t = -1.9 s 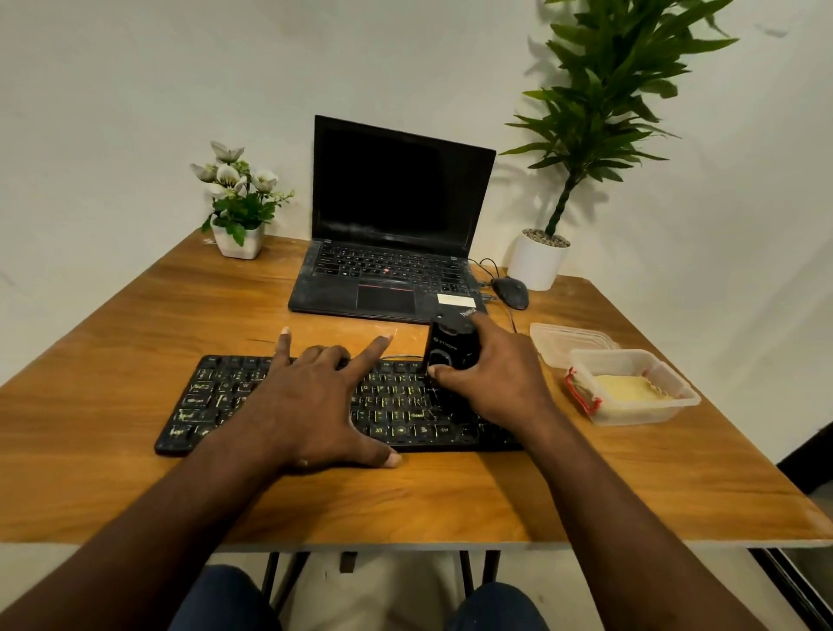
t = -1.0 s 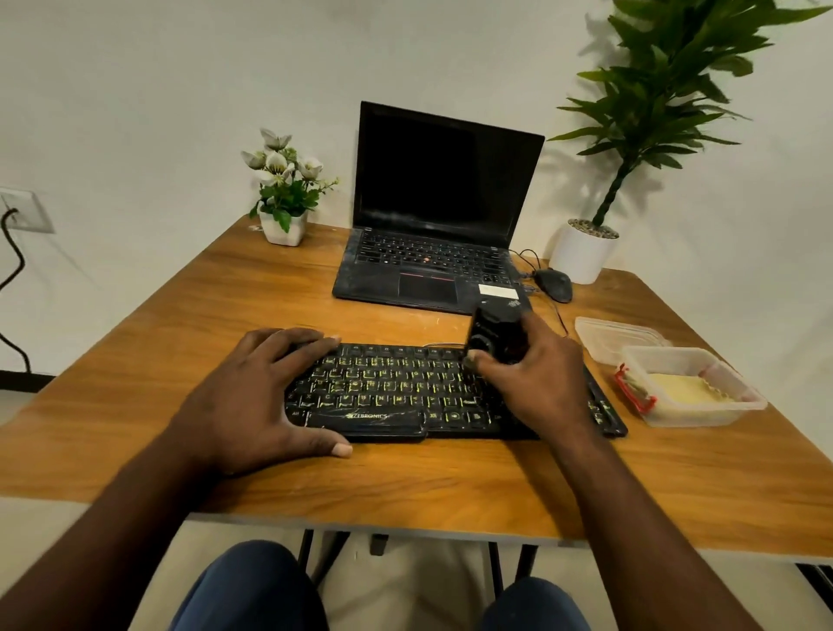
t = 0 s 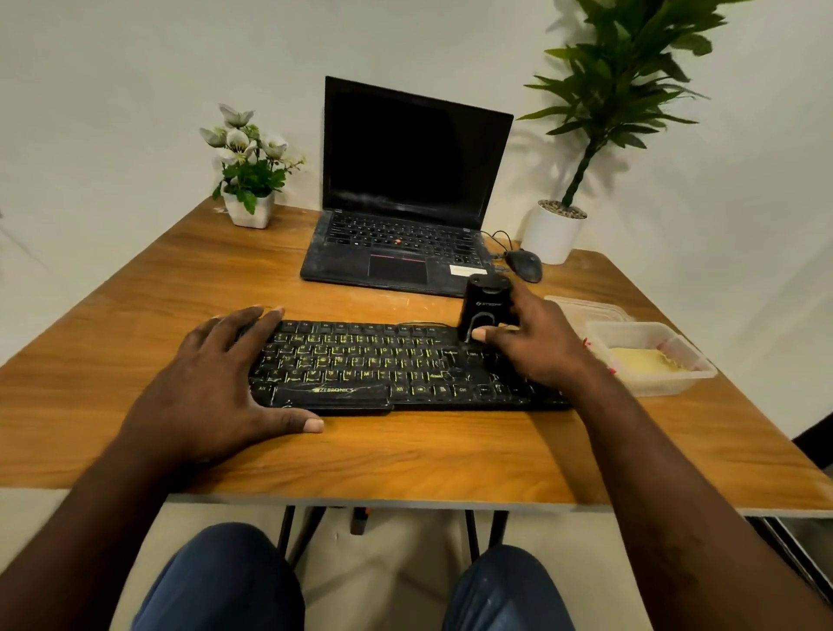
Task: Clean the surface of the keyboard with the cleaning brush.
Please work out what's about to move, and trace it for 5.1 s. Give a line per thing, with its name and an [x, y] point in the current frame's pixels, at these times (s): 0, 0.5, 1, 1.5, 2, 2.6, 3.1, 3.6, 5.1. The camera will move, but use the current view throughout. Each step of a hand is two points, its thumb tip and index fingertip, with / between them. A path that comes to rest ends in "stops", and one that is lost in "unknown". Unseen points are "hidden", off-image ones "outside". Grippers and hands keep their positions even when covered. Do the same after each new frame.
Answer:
black cleaning brush: [485, 308] [507, 305] [474, 318] [496, 309] [475, 315] [500, 304] [471, 311] [483, 296] [459, 301]
left hand: [321, 417]/[279, 298] [343, 422]/[311, 324] [414, 412]/[391, 360] [410, 410]/[384, 386] [410, 411]/[385, 387] [409, 410]/[385, 387] [410, 409]/[388, 379] stops
right hand: [482, 333]/[487, 285] [495, 328]/[508, 280] [468, 338]/[478, 291] [489, 332]/[502, 285] [470, 334]/[479, 292] [489, 325]/[503, 286] [466, 331]/[470, 287] [474, 318]/[486, 274] [449, 320]/[463, 280]

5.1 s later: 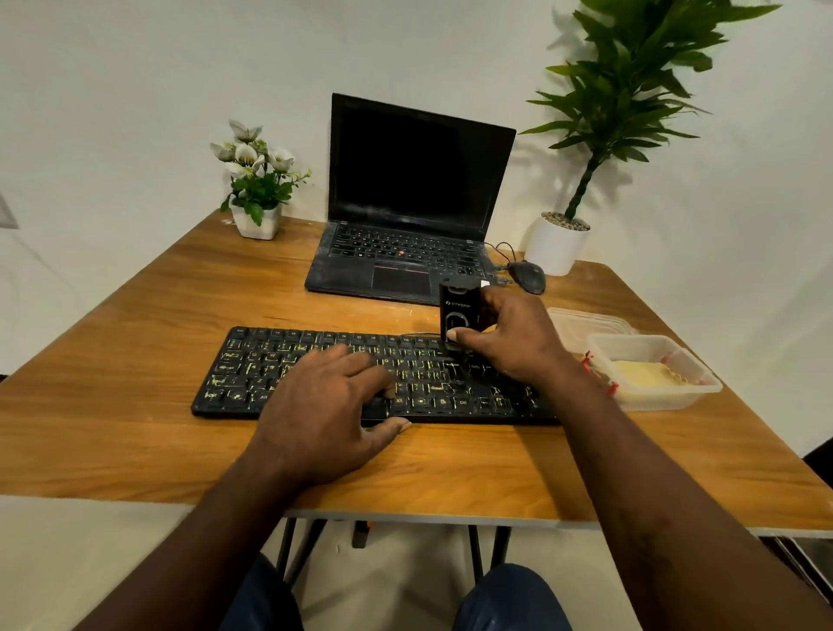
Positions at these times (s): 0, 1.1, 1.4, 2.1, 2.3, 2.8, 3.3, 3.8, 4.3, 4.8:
black cleaning brush: [461, 314] [444, 300] [443, 301] [459, 318] [426, 318] [419, 314] [430, 310] [418, 311] [398, 313] [312, 312]
left hand: [408, 421]/[388, 390] [408, 419]/[387, 392] [407, 420]/[386, 395] [397, 425]/[389, 398] [398, 425]/[386, 409] [392, 420]/[385, 414] stops
right hand: [451, 332]/[464, 293] [427, 322]/[444, 280] [430, 321]/[445, 280] [442, 342]/[458, 298] [408, 345]/[423, 301] [407, 339]/[415, 296] [418, 334]/[427, 293] [407, 339]/[413, 296] [387, 339]/[393, 301] [296, 335]/[311, 297]

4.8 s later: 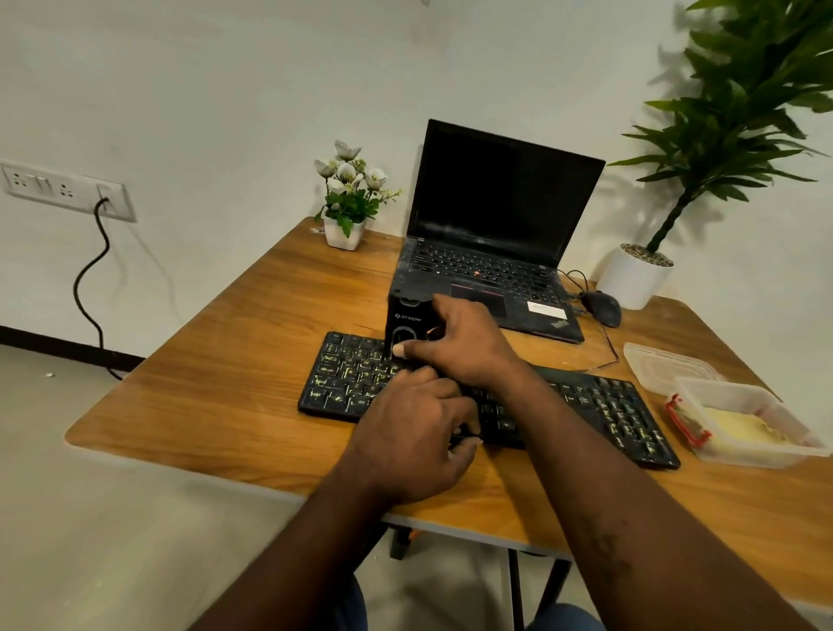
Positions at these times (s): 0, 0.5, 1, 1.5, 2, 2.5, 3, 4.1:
black cleaning brush: [410, 327] [369, 308] [337, 302] [342, 327] [346, 308] [330, 327] [328, 336] [323, 356]
left hand: [483, 439]/[477, 429] [462, 445]/[467, 423] [332, 423]/[289, 324] [333, 428]/[336, 323] [336, 430]/[335, 314] [336, 428]/[337, 336] [335, 430]/[338, 348] [334, 430]/[339, 346]
right hand: [396, 347]/[408, 312] [353, 331]/[364, 297] [324, 323]/[336, 283] [326, 352]/[335, 308] [332, 337]/[341, 289] [316, 355]/[324, 304] [319, 364]/[319, 317] [315, 386]/[307, 338]

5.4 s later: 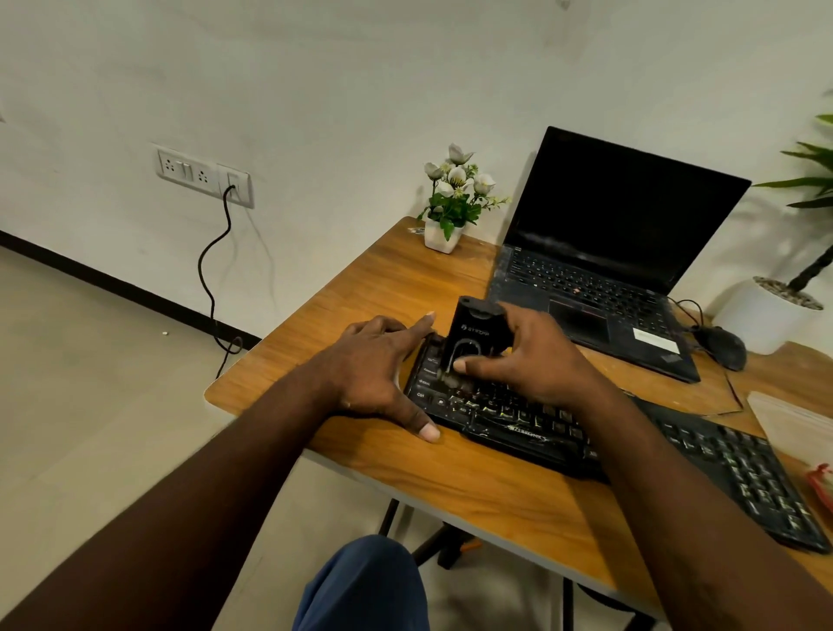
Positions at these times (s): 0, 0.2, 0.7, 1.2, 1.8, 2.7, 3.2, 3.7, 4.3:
black cleaning brush: [475, 337] [494, 309] [480, 319] [497, 310] [482, 313] [500, 321] [501, 322] [460, 341] [479, 373]
left hand: [436, 432]/[432, 309] [441, 435]/[436, 311] [454, 429]/[445, 309] [453, 427]/[445, 313] [453, 423]/[445, 319] [453, 427]/[444, 318] [455, 426]/[445, 319] [457, 426]/[453, 340] [456, 432]/[444, 307]
right hand: [460, 367]/[465, 319] [475, 336]/[493, 290] [464, 347]/[476, 303] [477, 336]/[494, 291] [464, 336]/[481, 292] [478, 345]/[497, 301] [480, 346]/[499, 299] [444, 368]/[454, 323] [467, 400]/[479, 360]

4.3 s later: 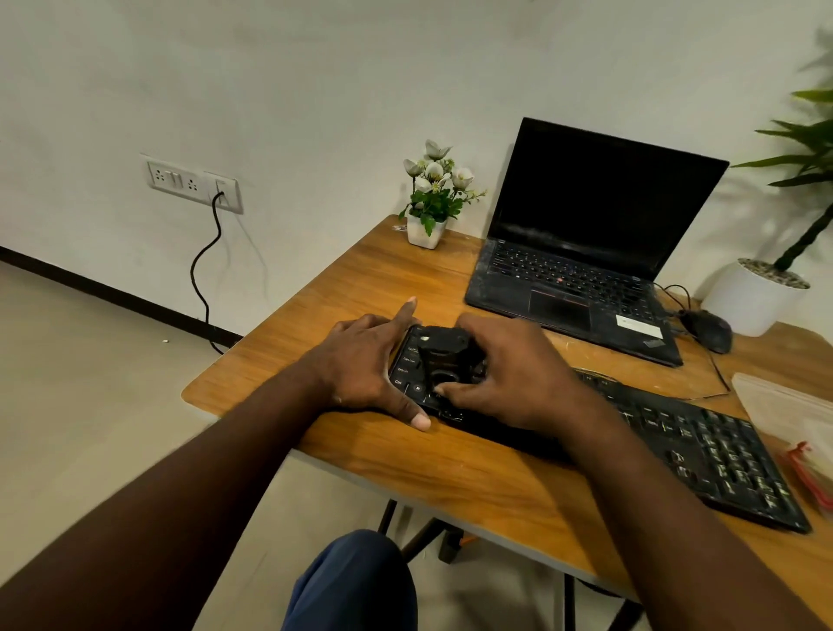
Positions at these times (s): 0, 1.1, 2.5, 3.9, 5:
black cleaning brush: [448, 363] [504, 359] [488, 372] [467, 347] [500, 312]
left hand: [429, 423]/[419, 300] [439, 426]/[428, 299] [452, 432]/[447, 306] [443, 434]/[444, 302] [448, 436]/[438, 302]
right hand: [437, 390]/[448, 350] [486, 393]/[492, 336] [467, 401]/[474, 346] [451, 381]/[454, 330] [482, 334]/[505, 297]

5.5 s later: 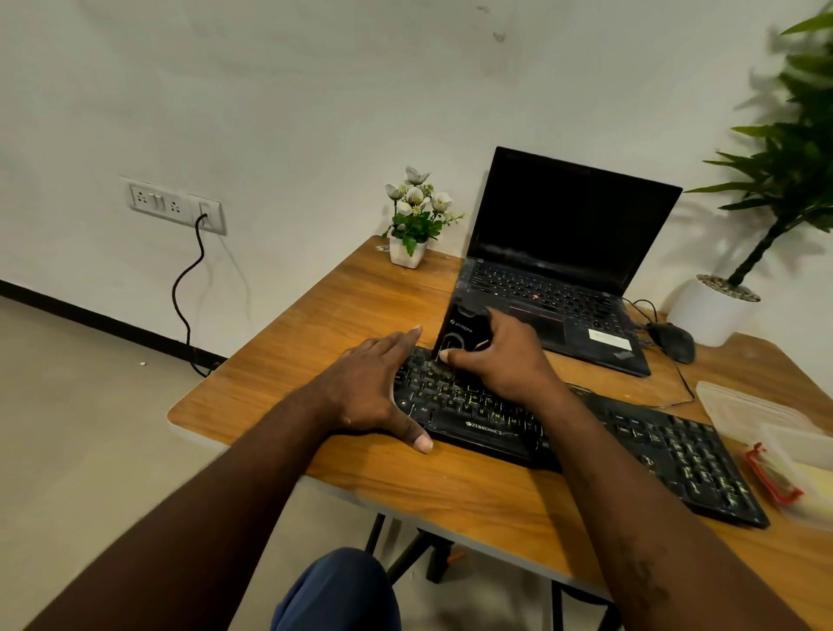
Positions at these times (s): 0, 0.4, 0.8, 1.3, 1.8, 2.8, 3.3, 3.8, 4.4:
black cleaning brush: [463, 334] [490, 337] [499, 340] [496, 362] [475, 369] [468, 359] [486, 361] [507, 363] [521, 364]
left hand: [431, 446]/[420, 323] [432, 447]/[421, 326] [431, 446]/[420, 328] [431, 446]/[420, 327] [433, 447]/[419, 328] [432, 447]/[419, 328] [434, 446]/[421, 329] [434, 447]/[419, 328] [438, 457]/[434, 335]
right hand: [447, 353]/[467, 317] [470, 356]/[495, 317] [477, 361]/[502, 319] [479, 381]/[498, 339] [457, 390]/[473, 349] [450, 382]/[467, 339] [475, 390]/[478, 342] [493, 395]/[494, 347] [505, 395]/[511, 348]

